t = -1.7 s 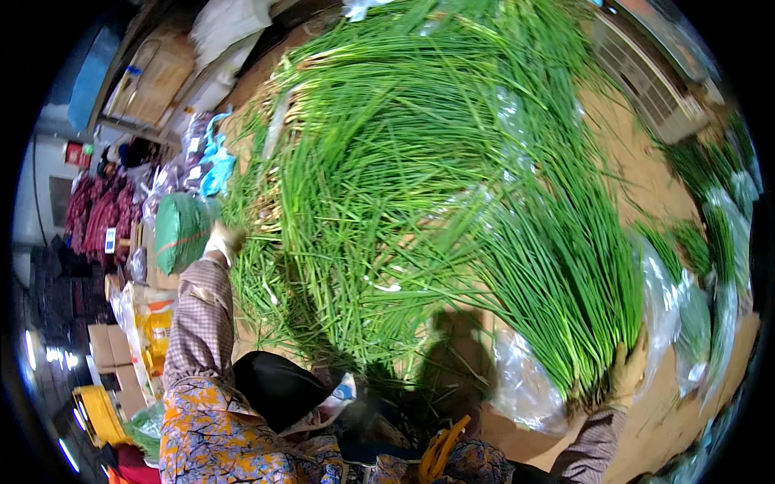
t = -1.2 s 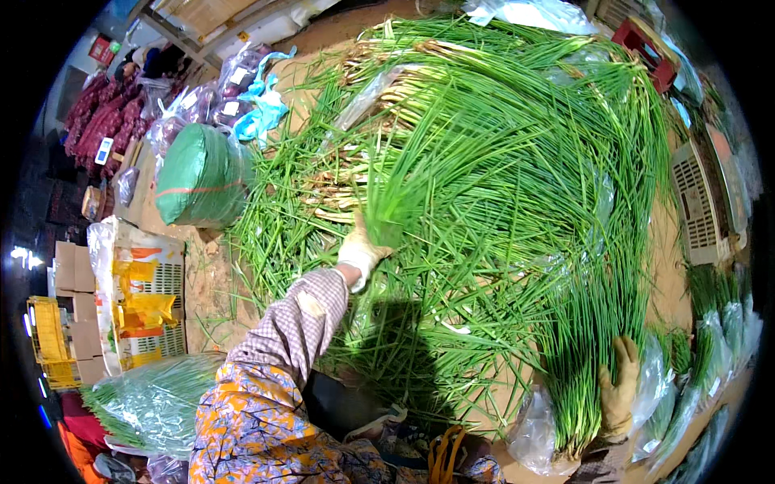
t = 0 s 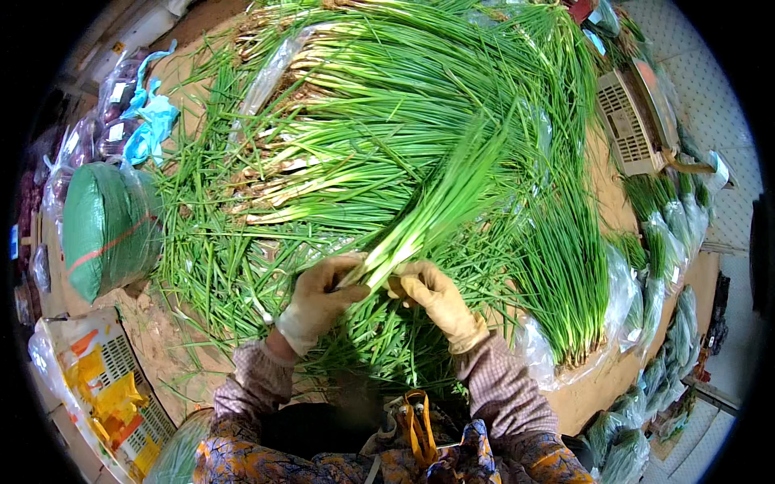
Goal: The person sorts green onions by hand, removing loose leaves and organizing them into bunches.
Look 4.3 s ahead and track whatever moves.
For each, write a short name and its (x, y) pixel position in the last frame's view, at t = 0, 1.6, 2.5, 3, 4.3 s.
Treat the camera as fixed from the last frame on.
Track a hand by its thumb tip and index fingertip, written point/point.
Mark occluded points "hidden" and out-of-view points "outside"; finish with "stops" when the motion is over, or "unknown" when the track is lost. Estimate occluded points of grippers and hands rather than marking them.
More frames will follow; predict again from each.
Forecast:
large bunch of green onions: (430, 212) (351, 198) (361, 174) (345, 168) (348, 182)
left hand: (367, 286)/(362, 263) (350, 275)/(352, 264) (378, 277)/(366, 255) (381, 265)/(372, 245) (358, 293)/(358, 259)
right hand: (404, 279)/(398, 274) (378, 252)/(374, 237) (364, 228)/(373, 236) (380, 271)/(376, 263) (383, 335)/(392, 345)

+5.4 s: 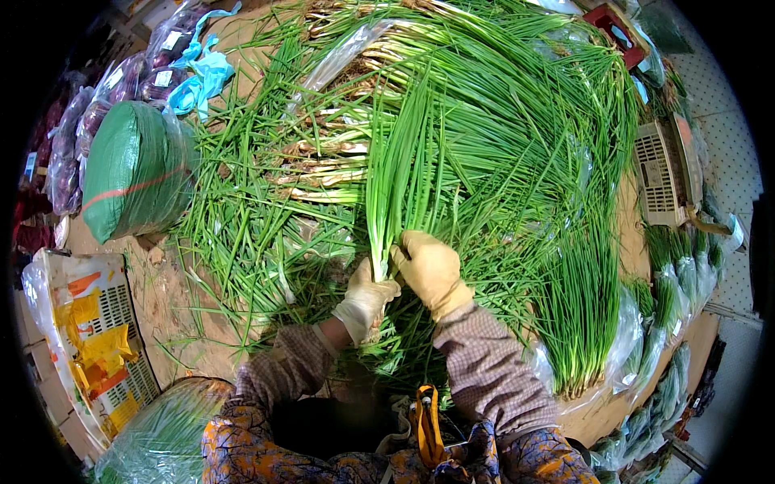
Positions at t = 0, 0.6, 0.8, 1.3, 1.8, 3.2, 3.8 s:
large bunch of green onions: (395, 181) (394, 196) (397, 191) (399, 192) (392, 197) (395, 202) (388, 204)
left hand: (397, 284)/(391, 262) (396, 284)/(395, 267) (398, 284)/(396, 266) (387, 275)/(395, 264) (396, 282)/(391, 267) (384, 278)/(391, 264) (381, 268)/(388, 259)
right hand: (393, 249)/(405, 246) (416, 257)/(426, 270) (410, 256)/(423, 259) (413, 248)/(419, 245) (417, 246)/(422, 248) (397, 241)/(397, 236) (467, 250)/(458, 253)

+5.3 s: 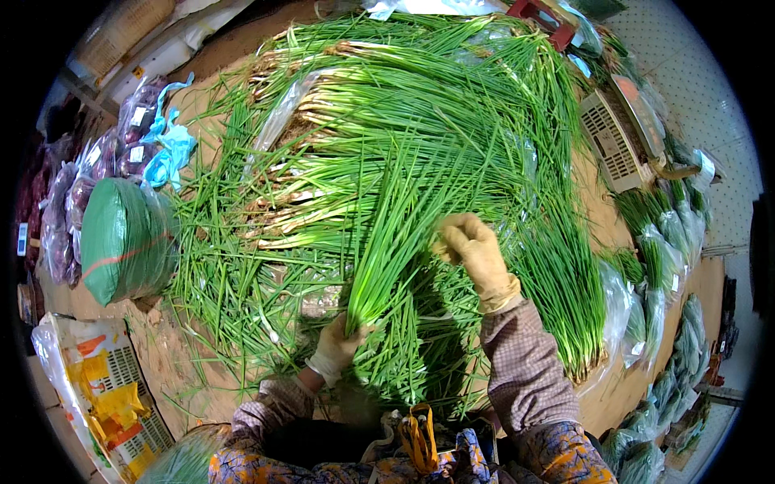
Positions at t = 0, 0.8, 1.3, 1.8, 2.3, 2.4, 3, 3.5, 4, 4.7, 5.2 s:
large bunch of green onions: (387, 242) (338, 230) (580, 298) hidden hidden hidden hidden hidden hidden hidden hidden
bunch of green onions: hidden hidden hidden (351, 217) (362, 235) (374, 251) (344, 185) (348, 193) (340, 192) stops
small bunch of green onions: hidden hidden hidden hidden hidden hidden hidden hidden (430, 180) (408, 235) (403, 240)
left hand: (360, 326)/(363, 315) (382, 320)/(372, 292) (405, 308)/(415, 275) (283, 240)/(290, 211) (307, 270)/(311, 262) (315, 282)/(315, 278) (378, 235)/(381, 234) (361, 259)/(367, 254) (338, 250)/(329, 238) (396, 291)/(402, 283) (387, 299)/(381, 295)
right hand: (446, 227)/(442, 227) (379, 312)/(408, 250) (599, 320)/(612, 302) (569, 312)/(574, 283) (392, 301)/(380, 279) (389, 297)/(375, 284) (415, 288)/(424, 265) (390, 285)/(387, 280) (427, 270)/(423, 266) (423, 273)/(424, 269) (414, 277)/(417, 283)

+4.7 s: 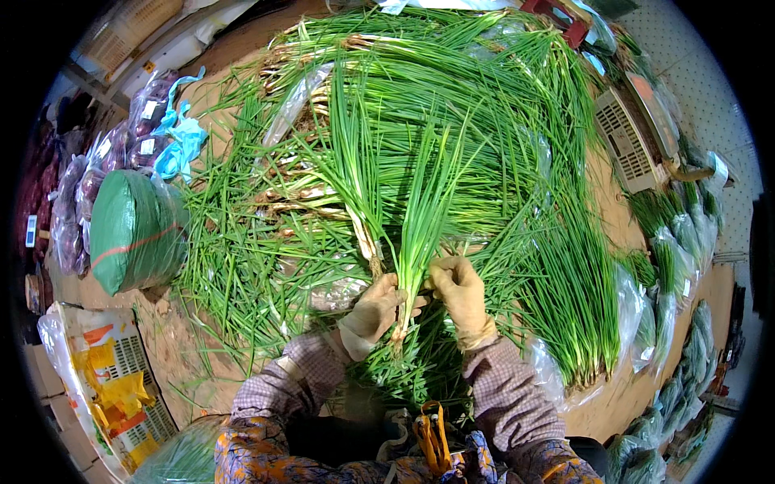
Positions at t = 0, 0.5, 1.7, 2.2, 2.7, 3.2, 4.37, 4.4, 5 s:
bunch of green onions: (351, 181) (351, 181) (357, 184) (399, 202) (417, 209) (409, 210) (399, 222) (400, 222) (524, 217)
small bunch of green onions: (420, 230) (414, 235) (218, 219) stops
left hand: (406, 287)/(413, 279) (397, 295)/(391, 291) (378, 252)/(378, 241) (378, 281)/(385, 270) (389, 294)/(385, 265) (364, 275)/(378, 270) (385, 289)/(388, 281) (383, 288)/(386, 281) (384, 287)/(378, 272)
right hand: (434, 269)/(436, 266) (425, 273)/(428, 280) (363, 278)/(376, 275) (385, 265)/(399, 254) (384, 267)/(389, 266) (425, 354)/(427, 354) (411, 266)/(411, 273) (414, 265)/(413, 272) (518, 275)/(521, 265)

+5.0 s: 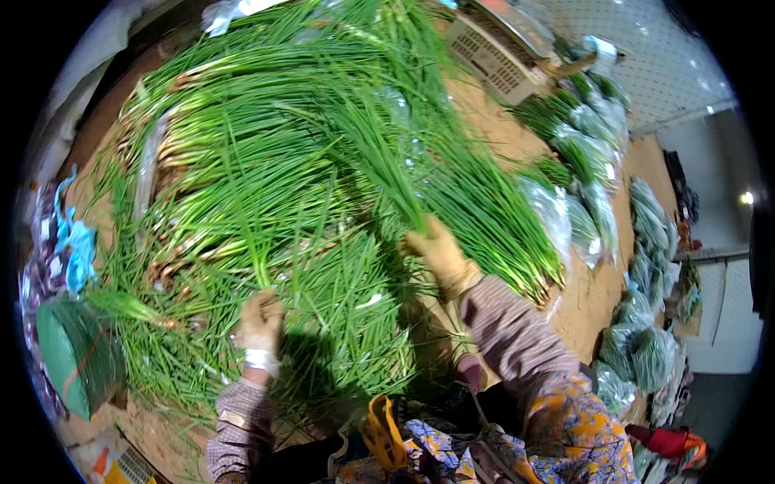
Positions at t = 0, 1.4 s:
right hand: (406, 235)/(407, 223) (287, 299)/(297, 293)

